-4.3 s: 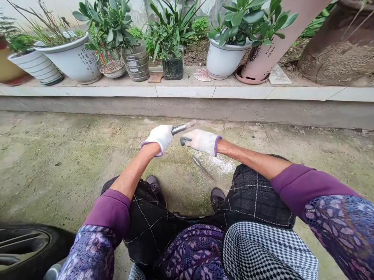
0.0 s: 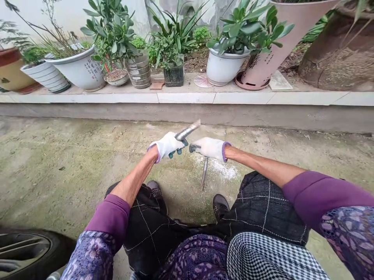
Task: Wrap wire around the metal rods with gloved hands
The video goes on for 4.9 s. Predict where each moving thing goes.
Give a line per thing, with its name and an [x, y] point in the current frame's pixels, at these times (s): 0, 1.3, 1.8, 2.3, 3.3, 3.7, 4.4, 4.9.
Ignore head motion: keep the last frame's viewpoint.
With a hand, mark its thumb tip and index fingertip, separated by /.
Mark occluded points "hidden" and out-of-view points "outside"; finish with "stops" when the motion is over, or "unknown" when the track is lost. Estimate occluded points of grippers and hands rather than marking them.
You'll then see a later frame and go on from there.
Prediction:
metal rod with silver wrapping: [183, 135] [179, 141] [182, 143] [170, 139] [175, 138] [184, 140] [178, 143] [181, 135]
second metal rod with silver wrapping: [205, 173] [196, 180] [193, 167] [192, 176] [183, 164] [198, 176] [200, 170] [196, 167]
left hand: [184, 144]/[182, 146] [177, 144]/[176, 144] [179, 149]/[180, 149] [171, 143]/[167, 144] [173, 141]/[170, 142] [183, 150]/[182, 149] [175, 147]/[174, 146] [178, 145]/[182, 142]
right hand: [194, 150]/[190, 153] [194, 144]/[192, 147] [192, 140]/[190, 142] [190, 143]/[189, 147] [191, 144]/[189, 145] [196, 134]/[193, 136] [195, 142]/[194, 144] [186, 139]/[186, 142]

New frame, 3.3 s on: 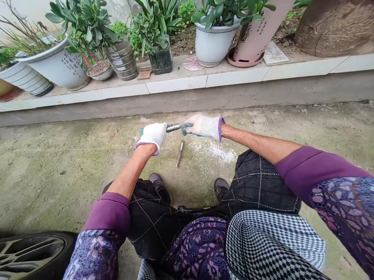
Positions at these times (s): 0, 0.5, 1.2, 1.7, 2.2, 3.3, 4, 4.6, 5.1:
metal rod with silver wrapping: [169, 129] [179, 130] [173, 133] [174, 124] [165, 120] [174, 118] [178, 121] [184, 130] [160, 111]
second metal rod with silver wrapping: [180, 154] [197, 164] [198, 158] [194, 155] [195, 154] [186, 160] [185, 162] [186, 164] [183, 165]
left hand: [167, 132]/[164, 133] [178, 140]/[178, 139] [171, 138]/[169, 137] [173, 135]/[177, 132] [168, 110]/[177, 116] [179, 123]/[180, 119] [185, 129]/[184, 124] [191, 136]/[195, 147] [168, 115]/[173, 123]
right hand: [186, 133]/[184, 135] [191, 122]/[187, 125] [189, 130]/[189, 132] [181, 128]/[181, 132] [184, 126]/[180, 129] [177, 128]/[174, 125] [178, 117]/[183, 126] [184, 118]/[184, 127] [181, 123]/[183, 125]

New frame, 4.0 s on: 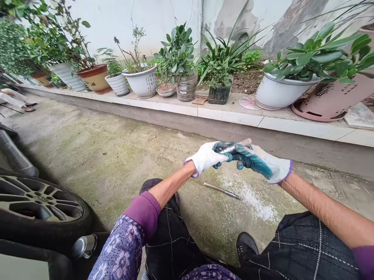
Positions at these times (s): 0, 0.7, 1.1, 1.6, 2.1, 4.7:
metal rod with silver wrapping: [226, 149] [235, 160] [215, 135] [213, 143] [212, 149] [224, 159]
second metal rod with silver wrapping: [222, 191] [226, 193] [220, 193] [222, 199] [219, 191] [228, 193]
left hand: [232, 158]/[231, 153] [244, 168]/[242, 181] [221, 140]/[223, 149] unknown
right hand: [231, 145]/[230, 155] [241, 149]/[234, 156] [233, 152]/[231, 154] [234, 172]/[233, 176] [222, 167]/[222, 171] [227, 164]/[235, 168]

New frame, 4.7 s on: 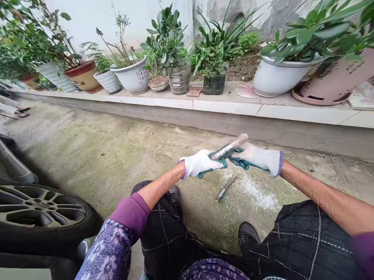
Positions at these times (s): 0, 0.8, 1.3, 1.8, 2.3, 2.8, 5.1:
metal rod with silver wrapping: [221, 153] [222, 174] [232, 176] [225, 162] [218, 152] [216, 159] [223, 149]
second metal rod with silver wrapping: [226, 188] [227, 192] [220, 194] [225, 199] [227, 194] [237, 195] [228, 204]
left hand: [227, 167]/[219, 169] [217, 181]/[215, 177] [228, 189]/[225, 183] [229, 177]/[224, 174] [225, 164]/[222, 165] [209, 159]/[209, 159] [229, 164]/[225, 163]
right hand: [224, 158]/[232, 162] [234, 166]/[231, 170] [220, 175]/[221, 175] [225, 166]/[235, 169] [228, 162]/[230, 165] [234, 158]/[233, 162] [227, 164]/[230, 167]

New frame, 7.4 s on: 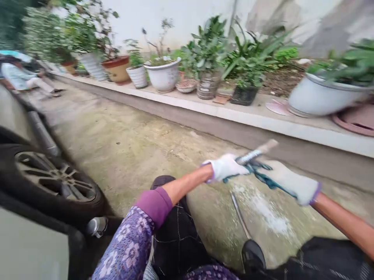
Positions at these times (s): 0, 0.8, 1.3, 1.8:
metal rod with silver wrapping: [247, 158] [255, 158] [236, 171] [241, 159]
second metal rod with silver wrapping: [240, 216] [267, 217] [249, 208] [248, 206]
left hand: [246, 174]/[243, 173] [254, 171]/[254, 170] [227, 169]/[225, 171] [238, 169]/[238, 167]
right hand: [249, 167]/[251, 175] [270, 168]/[263, 171] [263, 168]/[260, 170] [253, 169]/[246, 171]

